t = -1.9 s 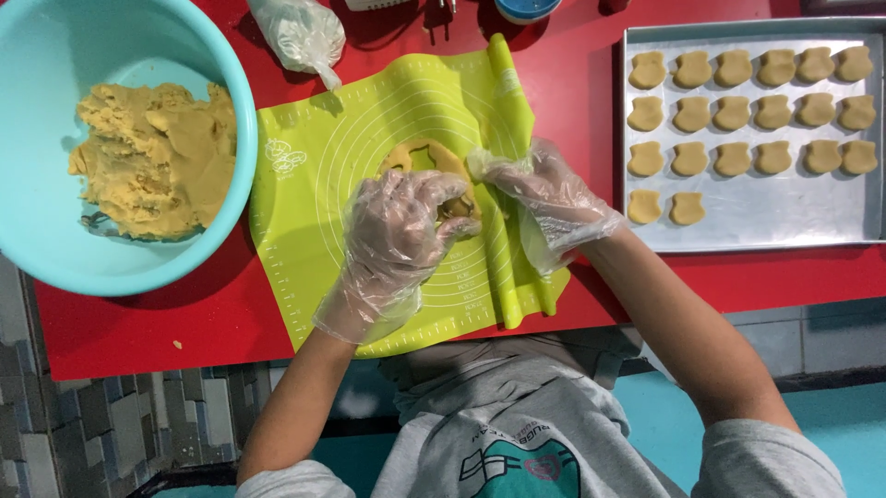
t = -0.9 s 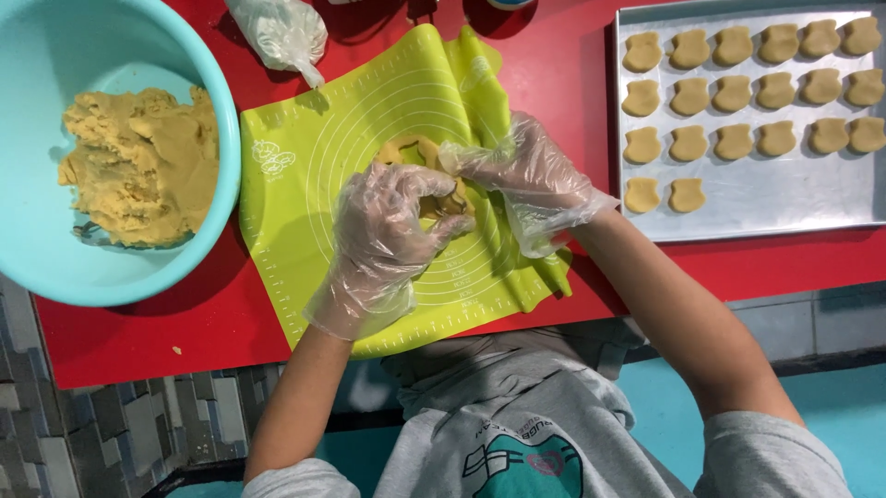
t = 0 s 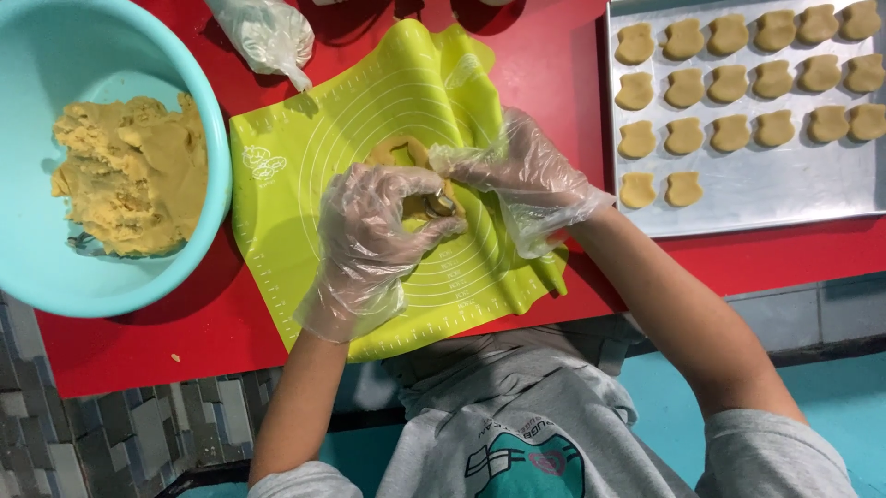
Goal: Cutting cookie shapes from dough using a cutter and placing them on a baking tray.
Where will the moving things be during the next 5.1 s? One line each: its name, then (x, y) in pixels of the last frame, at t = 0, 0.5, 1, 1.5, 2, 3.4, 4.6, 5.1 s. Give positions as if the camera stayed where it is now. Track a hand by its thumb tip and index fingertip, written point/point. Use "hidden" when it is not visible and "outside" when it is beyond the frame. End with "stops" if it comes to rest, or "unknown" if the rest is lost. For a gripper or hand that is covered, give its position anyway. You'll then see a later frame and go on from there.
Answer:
left hand: (467, 218)/(435, 191) (449, 218)/(415, 193) (461, 215)/(435, 178) (462, 213)/(428, 191) (464, 213)/(401, 208) (381, 94)/(380, 102) (367, 111)/(368, 99) (385, 103)/(371, 80)
right hand: (464, 161)/(434, 144) (464, 166)/(435, 149) (479, 170)/(440, 166) (458, 189)/(442, 179) (472, 201)/(453, 182) (430, 234)/(425, 177) (439, 200)/(427, 146) (438, 211)/(438, 175)

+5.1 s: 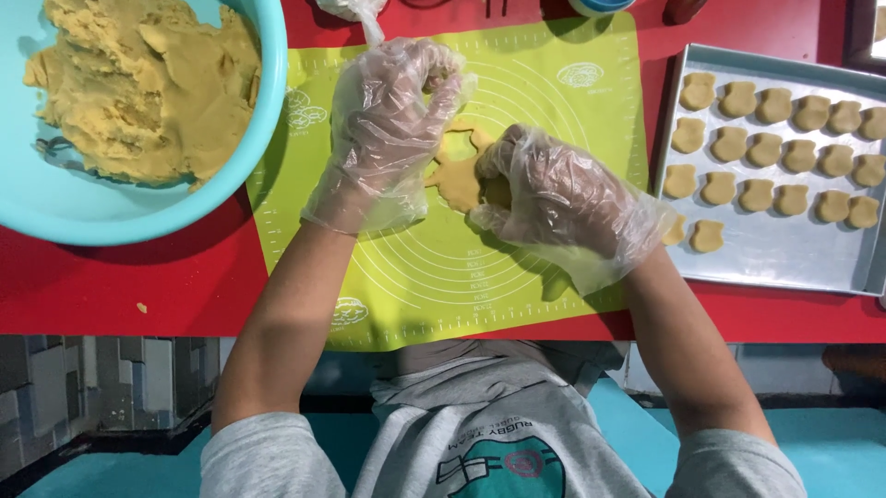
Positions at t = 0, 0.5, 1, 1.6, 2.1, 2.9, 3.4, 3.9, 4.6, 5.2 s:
small metal cookie cutter: (494, 190) (485, 193) (486, 191) (486, 192) (543, 197) (551, 192) (673, 220) (857, 254) (793, 250) (770, 247)
bear-shaped dough cookie: hidden hidden hidden hidden hidden hidden hidden hidden (792, 251) (770, 247)
left hand: (435, 88)/(435, 60) (434, 97)/(439, 71) (429, 98)/(444, 81) (417, 95)/(461, 74) (435, 83)/(420, 72) (416, 92)/(451, 82) (471, 89)/(467, 92) (487, 75)/(476, 90) (469, 81)/(462, 89) (472, 84)/(465, 90)
right hand: (478, 210)/(484, 174) (470, 209)/(482, 179) (478, 203)/(490, 181) (489, 210)/(498, 163) (550, 206)/(514, 177) (556, 197)/(545, 182) (661, 231)/(675, 214) (862, 247)/(836, 252) (773, 269)/(796, 220) (765, 270)/(765, 223)

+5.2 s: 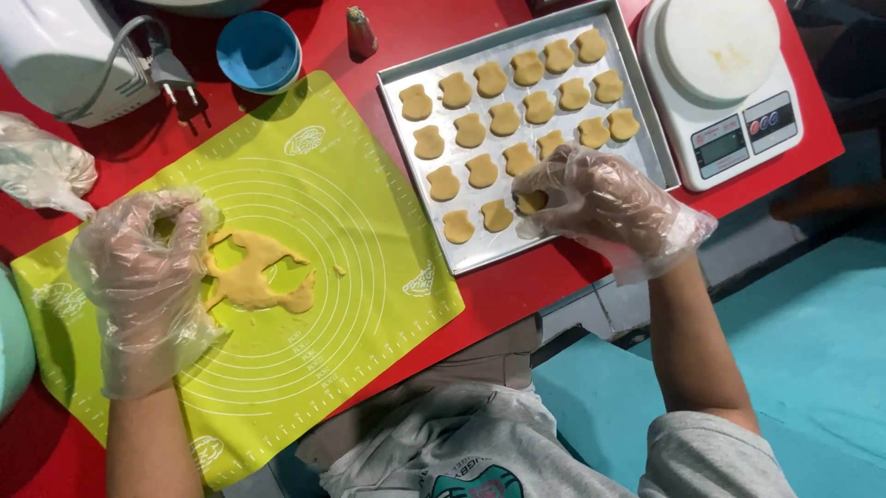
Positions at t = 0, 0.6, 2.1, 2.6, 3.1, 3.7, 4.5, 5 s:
small metal cookie cutter: (530, 201) (541, 196) (532, 200) (535, 196) (529, 200) (596, 184) (569, 203) (301, 290)
left hand: (185, 199)/(184, 206) (243, 201)/(220, 193) (585, 245)/(537, 187) (573, 255)/(539, 193) (555, 263)/(534, 187) (465, 216)/(415, 151) (184, 262)/(156, 236) (96, 220)/(110, 225)
right hand: (533, 224)/(523, 179) (567, 217)/(554, 169) (535, 217)/(535, 187) (540, 178)/(542, 177) (543, 203)/(530, 174) (594, 207)/(583, 168) (562, 227)/(549, 191) (294, 334)/(289, 265)

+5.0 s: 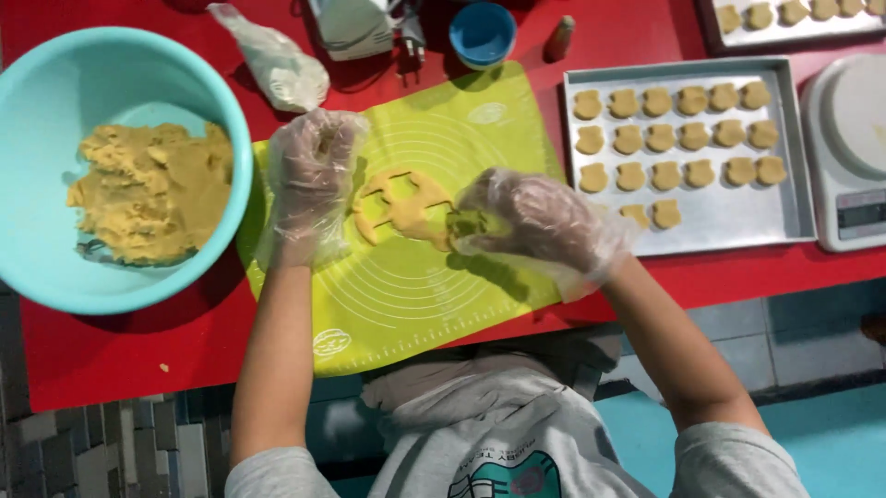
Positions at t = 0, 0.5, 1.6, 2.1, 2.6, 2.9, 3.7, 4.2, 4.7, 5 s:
green silicone baking mat: (411, 221) (411, 221) (411, 221) (411, 221) (411, 221) (410, 218) (425, 218) (430, 217) (437, 215) (436, 213)
small metal cookie cutter: (467, 225) (411, 217) (406, 213) (407, 217) (409, 222) (409, 222) (417, 219) (419, 216) (424, 213) (429, 210)
flat dough sheet with cut-outs: (407, 210) (407, 210) (407, 210) (407, 210) (407, 210) (407, 210) (407, 210) (400, 198) (400, 192) (398, 188)
bear-shaped dough cookie: hidden hidden (410, 217) (410, 217) (410, 217) (410, 217) (410, 217) (419, 216) (424, 213) (429, 210)
left hand: (364, 119)/(365, 127) (345, 110)/(346, 128) (341, 114)/(350, 132) (345, 123)/(352, 147) (331, 251)/(269, 259) (313, 258)/(280, 277) (346, 239)/(324, 216) (356, 218)/(340, 202) (415, 183)/(348, 162) (418, 202)/(350, 161)
right hand: (461, 255)/(464, 203) (399, 227)/(394, 194) (396, 234)/(398, 195) (411, 233)/(413, 191) (443, 199)/(465, 203) (432, 217)/(446, 210) (409, 233)/(412, 199) (403, 233)/(409, 200) (407, 225)/(427, 199) (403, 218)/(430, 189)

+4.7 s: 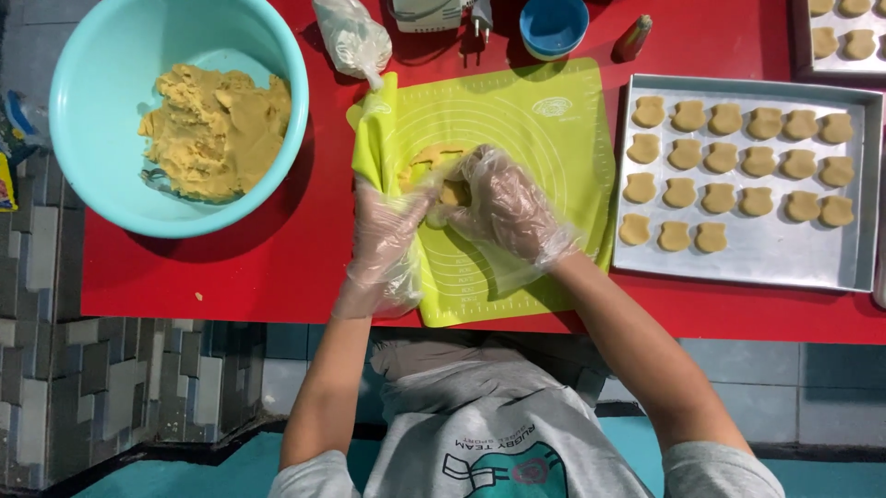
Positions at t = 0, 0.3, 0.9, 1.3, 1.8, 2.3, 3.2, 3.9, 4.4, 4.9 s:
green silicone baking mat: (468, 198) (467, 196) (465, 197) (467, 195) (463, 197) (451, 196) (443, 200) stops
small metal cookie cutter: (455, 194) (462, 192) (470, 183) (473, 180) (469, 184) (465, 179) (464, 181) (456, 183) (458, 181) (463, 179)
bear-shaped dough cookie: (455, 194) (462, 192) (474, 183) (476, 180) (471, 184) (466, 180) (466, 181) (458, 183) (460, 181) (464, 179)
left hand: (451, 162)/(391, 131) (451, 181)/(393, 131) (447, 183)/(396, 134) (448, 187)/(395, 136) (447, 184)/(378, 127) (365, 198)/(296, 182) (456, 205)/(433, 177) (460, 188)/(449, 162) (448, 190)/(433, 173) (436, 169)/(422, 171)
right hand: (437, 203)/(462, 181) (435, 195)/(466, 172) (436, 197)/(446, 176) (442, 191)/(453, 173) (458, 184)/(454, 170) (459, 171)/(454, 164) (469, 202)/(455, 159) (463, 204)/(464, 170) (451, 200)/(466, 175) (459, 196)/(478, 163)

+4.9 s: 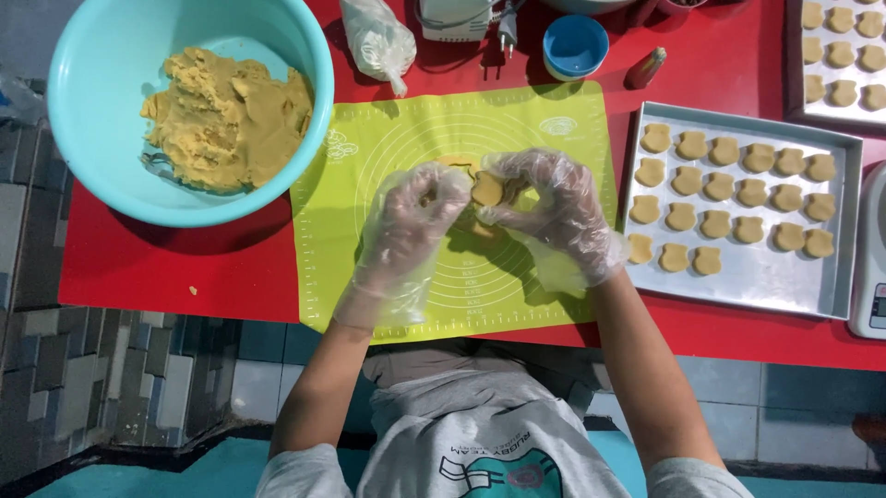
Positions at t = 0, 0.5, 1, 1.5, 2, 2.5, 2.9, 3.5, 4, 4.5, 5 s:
small metal cookie cutter: (486, 190) (554, 200) (822, 282) (782, 271) (765, 273) (770, 269) (771, 266) (756, 265) (737, 267) (744, 265) (743, 263)
bear-shaped dough cookie: (486, 190) (554, 200) (822, 282) (782, 271) (765, 273) (770, 269) (771, 266) (755, 266) (765, 266) (775, 263) (757, 262)
left hand: (469, 178)/(451, 179) (455, 217)/(426, 221) (439, 215)/(426, 213) (439, 208)/(423, 215) (459, 211)/(444, 212) (476, 214)/(456, 218) (492, 218)/(473, 218) (736, 274)/(721, 256) (806, 315)/(795, 236) (796, 321)/(832, 247) (765, 305)/(792, 249)
right hand: (480, 206)/(501, 175) (558, 220)/(565, 181) (824, 290)/(828, 275) (787, 295)/(794, 256) (773, 289)/(776, 250) (769, 288)/(769, 253) (781, 282)/(794, 252) (764, 278)/(763, 246) (734, 280)/(737, 260) (743, 280)/(744, 255) (744, 283)/(738, 254)

